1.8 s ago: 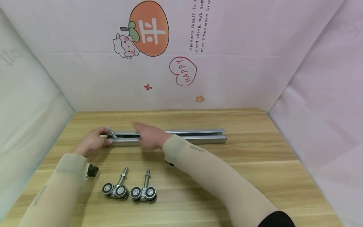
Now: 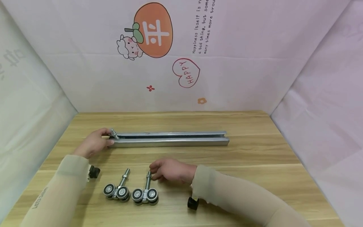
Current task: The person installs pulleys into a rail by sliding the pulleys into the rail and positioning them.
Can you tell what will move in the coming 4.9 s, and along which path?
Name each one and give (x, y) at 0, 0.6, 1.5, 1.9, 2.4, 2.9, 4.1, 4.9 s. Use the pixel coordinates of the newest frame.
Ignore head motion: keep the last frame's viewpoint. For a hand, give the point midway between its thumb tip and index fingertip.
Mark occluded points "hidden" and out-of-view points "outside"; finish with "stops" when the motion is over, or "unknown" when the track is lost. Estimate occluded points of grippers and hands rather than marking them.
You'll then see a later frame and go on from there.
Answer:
four-wheel metal pulley with bolt: (146, 194) (146, 194) (145, 196) (145, 196) (145, 197) (145, 197) (168, 172) (170, 172)
right hand: (154, 173) (153, 170) (151, 176) (150, 179) (147, 178) (147, 174) (168, 153) (172, 160)

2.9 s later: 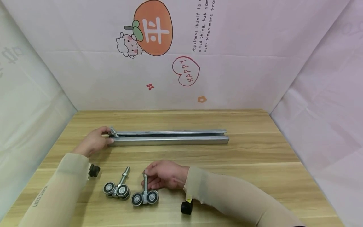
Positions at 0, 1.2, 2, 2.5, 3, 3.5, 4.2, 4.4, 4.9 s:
four-wheel metal pulley with bolt: (145, 195) (168, 171) (170, 170) (170, 171) (173, 169) (181, 164) (191, 159) (195, 157) (206, 153)
right hand: (147, 173) (168, 152) (172, 158) (171, 163) (175, 160) (184, 154) (195, 149) (199, 148) (211, 144)

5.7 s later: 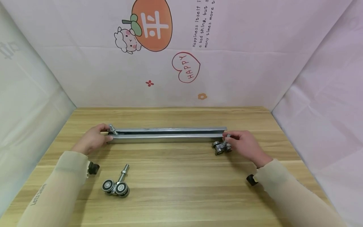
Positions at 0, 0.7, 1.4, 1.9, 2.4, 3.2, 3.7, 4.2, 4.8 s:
four-wheel metal pulley with bolt: (222, 146) (232, 144) (242, 142) (247, 140) (249, 138) (238, 134) (235, 135) (234, 135) (230, 133)
right hand: (227, 137) (239, 134) (248, 131) (253, 130) (256, 127) (244, 122) (241, 124) (239, 124) (234, 124)

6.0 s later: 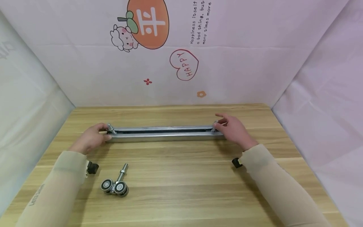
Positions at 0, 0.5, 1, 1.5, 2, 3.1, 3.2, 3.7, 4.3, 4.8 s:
four-wheel metal pulley with bolt: (214, 129) (210, 129) (204, 128) (193, 129) (183, 129) (168, 129) (167, 129) (164, 129) stops
right hand: (217, 120) (213, 123) (207, 124) (196, 124) (186, 125) (170, 125) (169, 125) (165, 125) stops

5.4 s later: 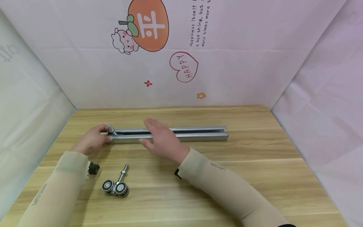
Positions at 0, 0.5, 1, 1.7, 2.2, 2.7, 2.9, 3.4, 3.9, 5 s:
four-wheel metal pulley with bolt: (116, 185) (116, 185) (116, 185) (116, 185) (115, 187) (115, 187) (115, 187) (116, 188) (122, 182) (140, 171)
right hand: (146, 130) (136, 156) (131, 163) (127, 169) (127, 164) (126, 165) (125, 166) (123, 168) (128, 163) (137, 155)

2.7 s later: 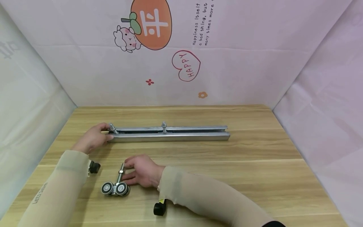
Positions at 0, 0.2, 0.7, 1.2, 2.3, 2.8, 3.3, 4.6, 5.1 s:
four-wheel metal pulley with bolt: (116, 186) (116, 186) (117, 186) (123, 181) (141, 170) (143, 172) (150, 167) (186, 152) (200, 148)
right hand: (127, 164) (127, 165) (125, 167) (129, 162) (139, 154) (146, 163) (154, 159) (191, 144) (205, 141)

